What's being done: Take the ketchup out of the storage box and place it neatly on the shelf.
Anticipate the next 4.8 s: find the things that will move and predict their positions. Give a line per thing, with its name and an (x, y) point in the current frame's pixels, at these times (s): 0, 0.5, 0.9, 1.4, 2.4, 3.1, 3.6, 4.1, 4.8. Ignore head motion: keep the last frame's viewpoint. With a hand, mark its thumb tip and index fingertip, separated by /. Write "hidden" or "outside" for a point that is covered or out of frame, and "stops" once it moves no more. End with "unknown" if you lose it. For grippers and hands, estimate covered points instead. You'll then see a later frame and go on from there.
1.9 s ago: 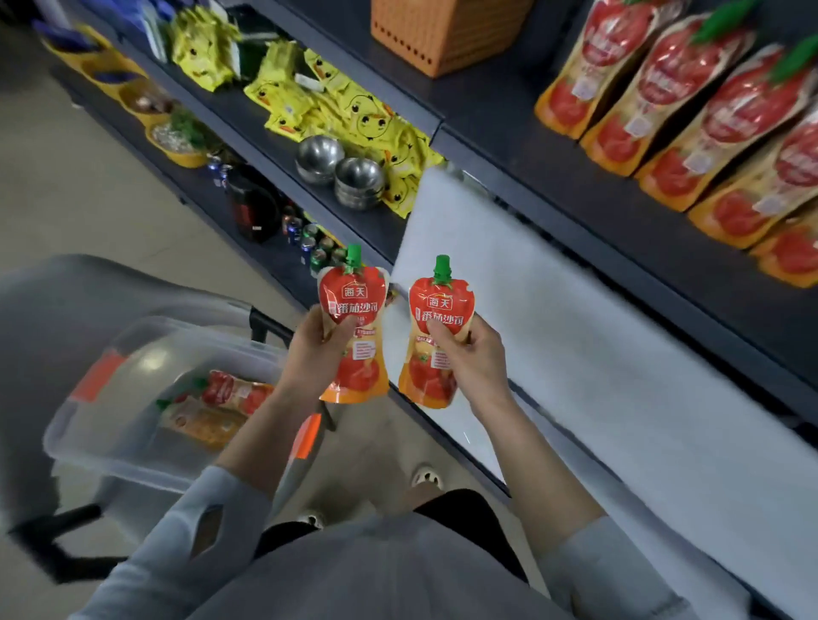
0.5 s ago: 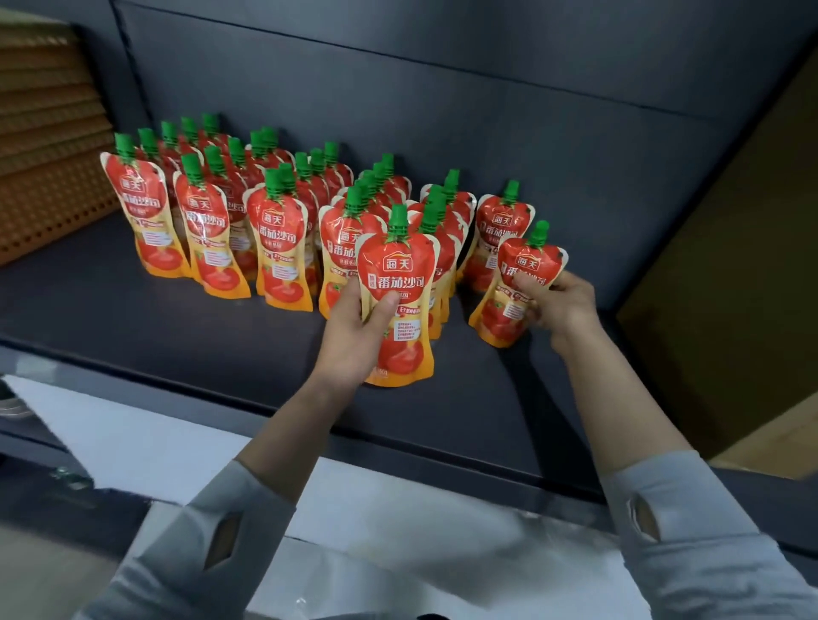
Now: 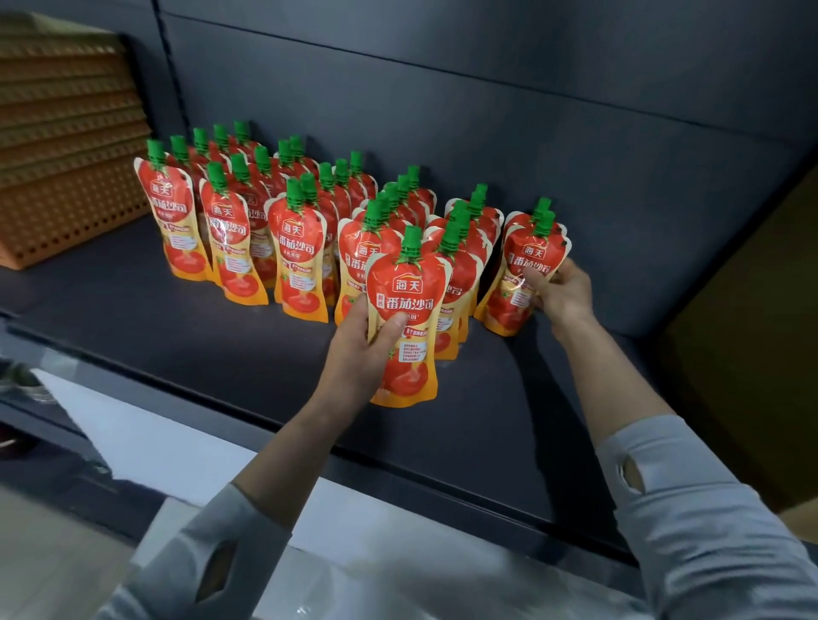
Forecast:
red ketchup pouch with green cap: (524, 275) (543, 262) (543, 262) (543, 262) (547, 240) (544, 239) (529, 240) stops
red ketchup pouch with green cap: (406, 322) (450, 347) (540, 370) (530, 301) (515, 285) stops
left hand: (402, 312)/(391, 288) (447, 337)/(442, 315) (504, 371)/(499, 342) (509, 379)/(504, 335) (509, 377)/(499, 324) (508, 380)/(498, 327) (445, 394)/(455, 365) outside outside
right hand: (522, 268)/(532, 261) (570, 267)/(562, 271) (567, 314)/(560, 317) (553, 266)/(547, 257) (547, 270)/(538, 259) (557, 240)/(550, 248) (545, 305)/(539, 285) (102, 575)/(97, 549) outside

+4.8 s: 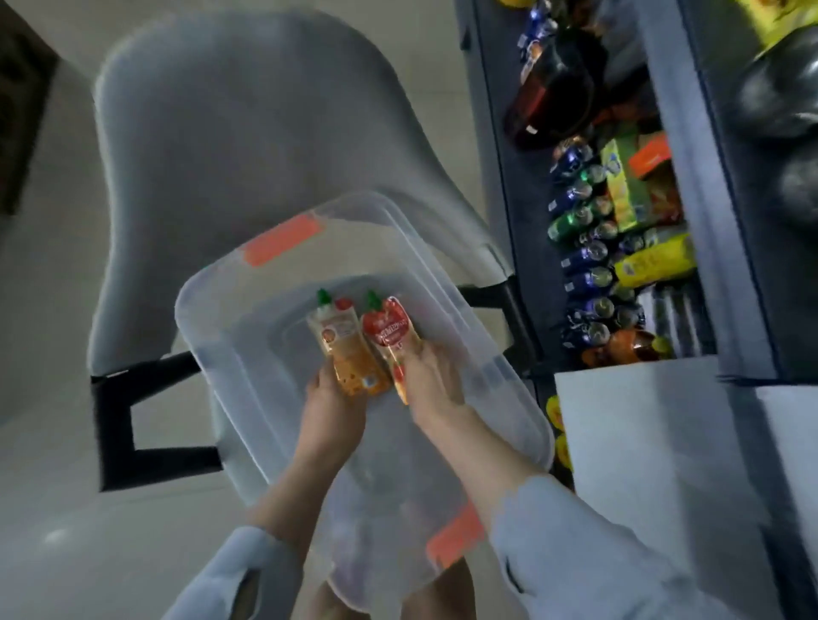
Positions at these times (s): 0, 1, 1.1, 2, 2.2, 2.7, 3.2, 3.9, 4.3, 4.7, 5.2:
red ketchup pouch with green cap: (392, 340) (399, 356) (400, 361) hidden hidden hidden hidden hidden hidden hidden hidden
red ketchup pouch with green cap: (348, 350) (352, 339) (353, 339) outside hidden hidden hidden hidden hidden hidden hidden
left hand: (360, 388)/(341, 361) (365, 357)/(324, 334) (364, 357)/(331, 339) (539, 574)/(506, 488) outside unknown
right hand: (409, 378)/(409, 347) (402, 382)/(410, 374) (399, 386)/(407, 375) outside unknown

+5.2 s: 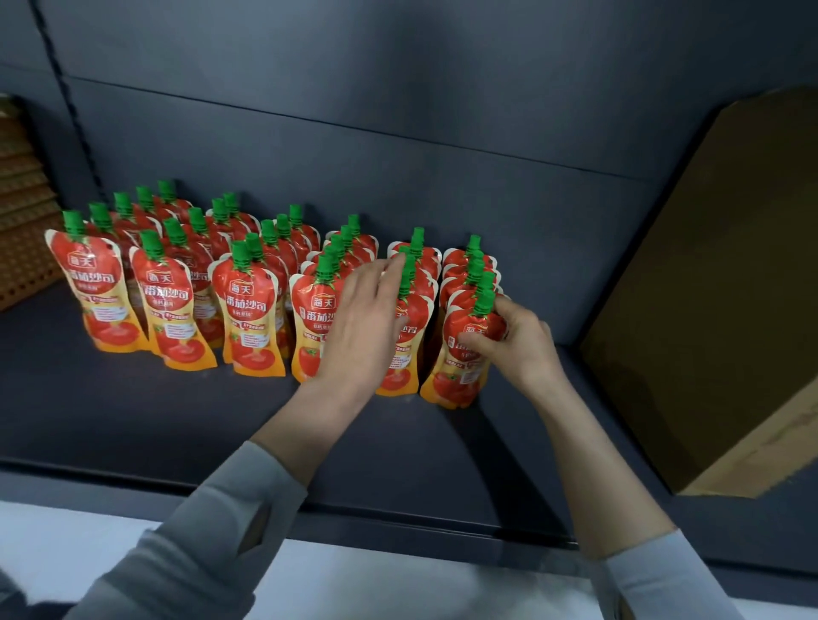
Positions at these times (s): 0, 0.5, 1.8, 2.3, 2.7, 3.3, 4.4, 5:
red ketchup pouch with green cap: (468, 299) (468, 299) (490, 303) (470, 288) stops
left hand: (402, 318)/(396, 255) (422, 307)/(425, 273) (392, 322)/(424, 263) (333, 295)/(333, 246) (323, 290)/(313, 251) (330, 283)/(340, 242) (391, 394)/(379, 345) (397, 389)/(385, 339)
right hand: (459, 333)/(469, 308) (458, 338)/(471, 307) (486, 289)/(482, 286) (470, 252)/(468, 254) (402, 304)/(407, 299) (421, 275)/(417, 269) (438, 381)/(488, 352) (440, 384)/(476, 346)

